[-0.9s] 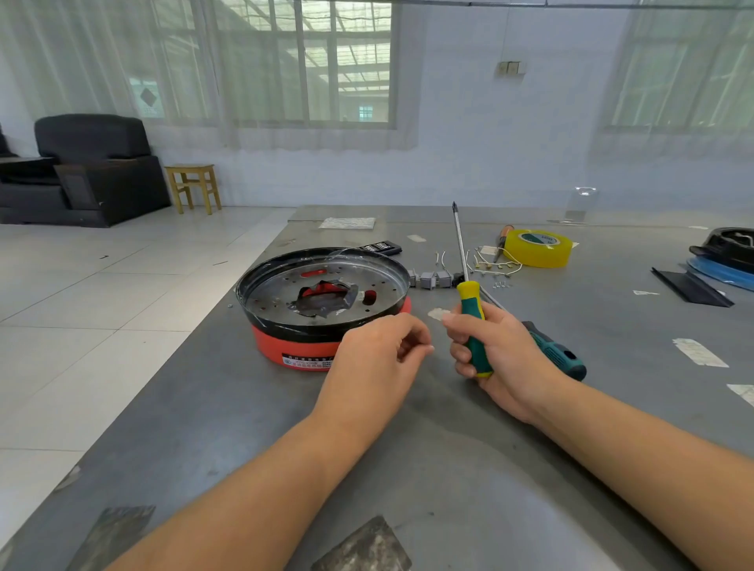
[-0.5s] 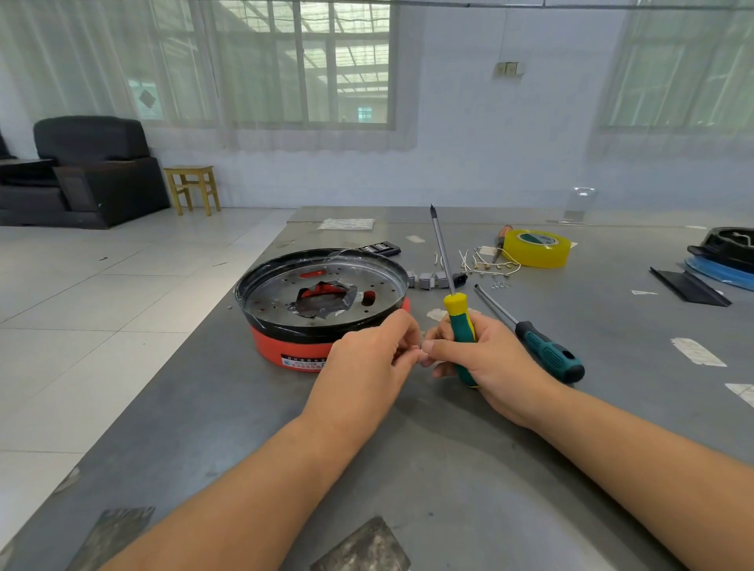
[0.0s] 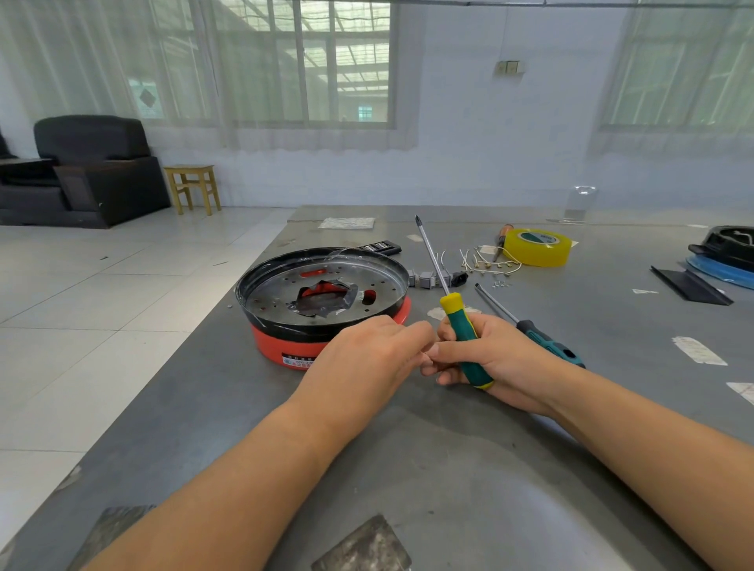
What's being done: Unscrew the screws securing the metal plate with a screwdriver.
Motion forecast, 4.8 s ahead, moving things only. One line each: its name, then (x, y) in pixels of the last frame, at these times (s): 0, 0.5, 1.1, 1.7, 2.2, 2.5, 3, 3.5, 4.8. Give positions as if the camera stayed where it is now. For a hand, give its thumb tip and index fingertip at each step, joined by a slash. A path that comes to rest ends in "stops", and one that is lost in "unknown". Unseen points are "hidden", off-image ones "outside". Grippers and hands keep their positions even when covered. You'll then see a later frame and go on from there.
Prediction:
green and yellow screwdriver: (455, 311) (461, 309) (449, 326) (539, 253) (525, 265) (516, 266) (531, 250) (477, 311) (486, 327)
round black-rimmed metal plate: (323, 293) (323, 293) (323, 293) (323, 293) (325, 288) (325, 288) (324, 288) (321, 290) (327, 271)
left hand: (422, 352)/(416, 351) (420, 347)/(426, 344) (420, 359)/(397, 341) (391, 325)/(386, 307) (387, 337)/(362, 329) (383, 337)/(362, 327) (383, 338)/(360, 327) (360, 361)/(350, 317) (314, 337)/(321, 322)
right hand: (427, 354)/(432, 335) (425, 347)/(443, 340) (423, 348)/(421, 352) (513, 276)/(513, 278) (510, 278)/(517, 285) (504, 279)/(510, 283) (513, 259)/(522, 272) (487, 325)/(488, 319) (379, 301)/(404, 304)

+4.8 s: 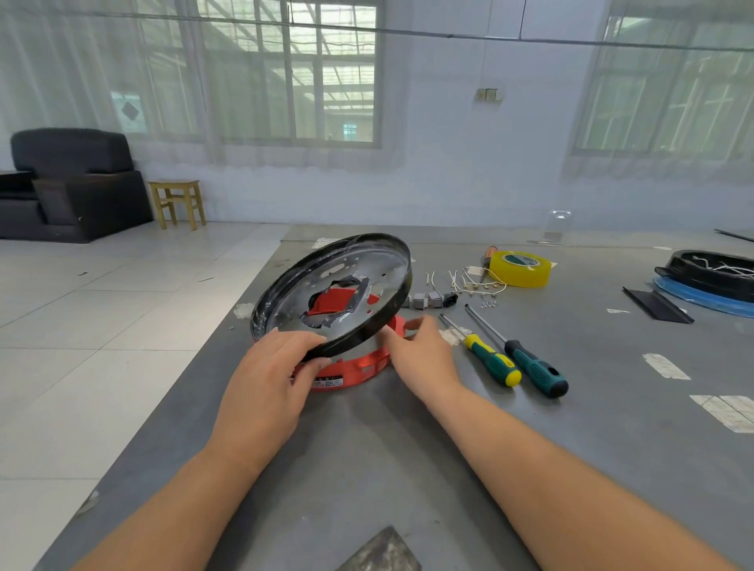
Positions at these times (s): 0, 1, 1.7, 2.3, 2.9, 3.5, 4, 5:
green and yellow screwdriver: (478, 347) (507, 364) (565, 356) (592, 370) stops
teal and black screwdriver: (516, 351) (519, 352) (604, 368) stops
round black-rimmed metal plate: (333, 298) (342, 311) (360, 317) (343, 272) (283, 332) (273, 364) (292, 369) (307, 355)
red plastic ring housing: (336, 350) (351, 363) (351, 363) (367, 358) (443, 363) (457, 363) (467, 364) (475, 357)
left hand: (321, 360)/(328, 345) (329, 371)/(335, 357) (347, 376)/(350, 359) (317, 333)/(305, 317) (221, 368)/(233, 358) (224, 370)/(212, 362) (261, 399)/(216, 370) (353, 401)/(353, 350)
right hand: (379, 323)/(402, 326) (503, 367)/(522, 369) (549, 358)/(578, 354) (430, 384)/(427, 371) (520, 386)/(504, 372) (538, 388)/(505, 366) (471, 411)/(484, 409) (449, 401)/(458, 409)

